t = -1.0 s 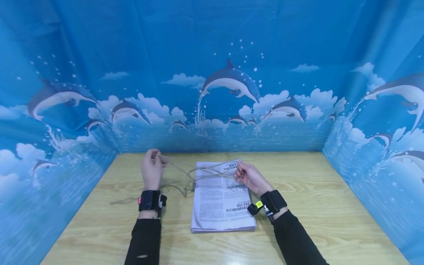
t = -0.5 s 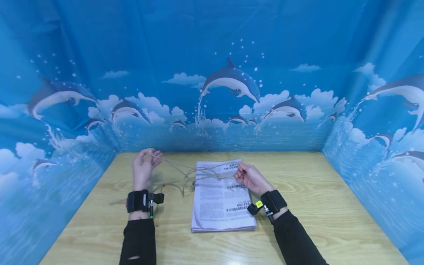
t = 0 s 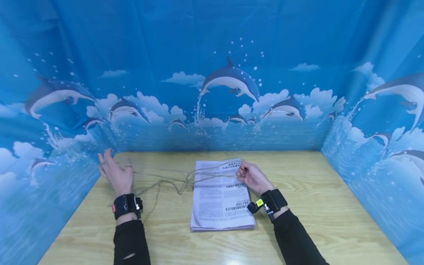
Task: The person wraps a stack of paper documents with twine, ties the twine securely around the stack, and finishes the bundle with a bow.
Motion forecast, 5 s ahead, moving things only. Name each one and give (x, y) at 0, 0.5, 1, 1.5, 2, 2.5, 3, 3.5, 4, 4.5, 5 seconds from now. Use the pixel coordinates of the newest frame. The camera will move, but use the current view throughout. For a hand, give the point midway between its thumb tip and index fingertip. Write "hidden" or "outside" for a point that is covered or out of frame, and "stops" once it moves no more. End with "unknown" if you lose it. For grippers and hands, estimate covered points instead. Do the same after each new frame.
length of twine: (190, 177) (202, 175) (218, 177) (218, 178) (217, 178) (218, 179) (219, 178) (220, 178) (220, 180) stops
left hand: (120, 154) (128, 163) (120, 163) (138, 171) (160, 165) (166, 170) (143, 162) (193, 173) (197, 173) (190, 182) (200, 179)
right hand: (242, 163) (251, 149) (298, 143) (274, 159) (246, 179) (251, 183) (253, 177) (245, 181) (241, 178) (247, 177) (240, 180)

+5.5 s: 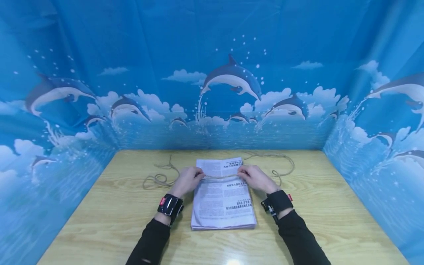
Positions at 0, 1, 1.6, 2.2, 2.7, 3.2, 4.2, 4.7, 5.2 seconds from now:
stack of newspapers: (222, 192) (222, 192) (222, 192) (222, 192) (223, 192) (224, 192) (226, 183) (223, 180) (221, 186)
length of twine: (221, 177) (221, 184) (222, 185) (222, 184) (221, 184) (223, 181) (224, 172) (226, 168) (226, 175)
left hand: (203, 176) (202, 185) (203, 185) (203, 184) (204, 190) (214, 190) (211, 202) (198, 191) (192, 182)
right hand: (236, 175) (238, 180) (240, 183) (237, 180) (230, 175) (229, 170) (247, 171) (253, 178) (252, 191)

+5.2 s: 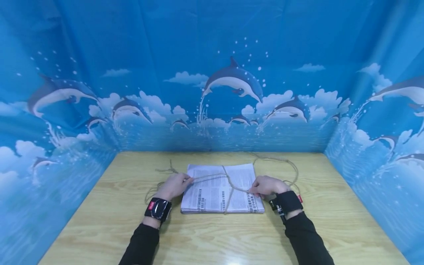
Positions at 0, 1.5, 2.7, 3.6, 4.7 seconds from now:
left hand: (193, 184) (184, 164) (185, 185) (184, 182) (190, 176)
right hand: (253, 193) (246, 178) (249, 181) (250, 187) (251, 186)

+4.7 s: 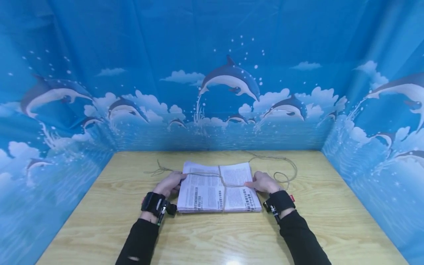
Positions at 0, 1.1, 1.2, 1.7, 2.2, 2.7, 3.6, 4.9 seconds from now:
stack of newspapers: (219, 187) (217, 169) (218, 167) (223, 184) (224, 191) stops
length of twine: (223, 181) (223, 167) (223, 166) (224, 184) (225, 191) stops
left hand: (187, 175) (180, 160) (180, 161) (185, 190) (184, 193) (183, 184) (176, 183) (198, 148)
right hand: (249, 185) (248, 162) (249, 161) (259, 179) (259, 186) (259, 183) (262, 181) (272, 135)

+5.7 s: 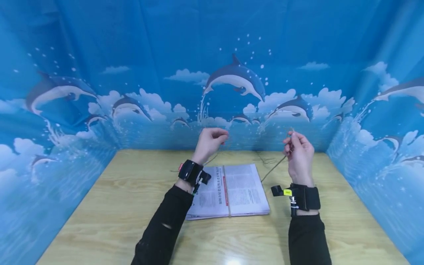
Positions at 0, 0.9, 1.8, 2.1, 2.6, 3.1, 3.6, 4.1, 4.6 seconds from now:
length of twine: (227, 188) (235, 177) (240, 180) (242, 180) (244, 180) (244, 177) (239, 174) (229, 179) (228, 180)
left hand: (228, 135) (263, 136) (255, 149) (260, 134) (264, 144) (254, 124) (219, 121) (206, 156) (216, 176)
right hand: (290, 133) (315, 133) (276, 138) (268, 146) (265, 150) (264, 150) (256, 156) (249, 161) (237, 173)

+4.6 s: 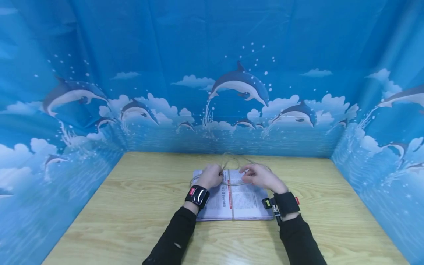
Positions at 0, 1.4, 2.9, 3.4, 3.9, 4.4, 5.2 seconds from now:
left hand: (220, 179) (228, 187) (246, 179) (239, 179) (226, 166) (217, 167) (187, 169)
right hand: (241, 176) (238, 189) (264, 171) (273, 176) (273, 171) (272, 175) (271, 174)

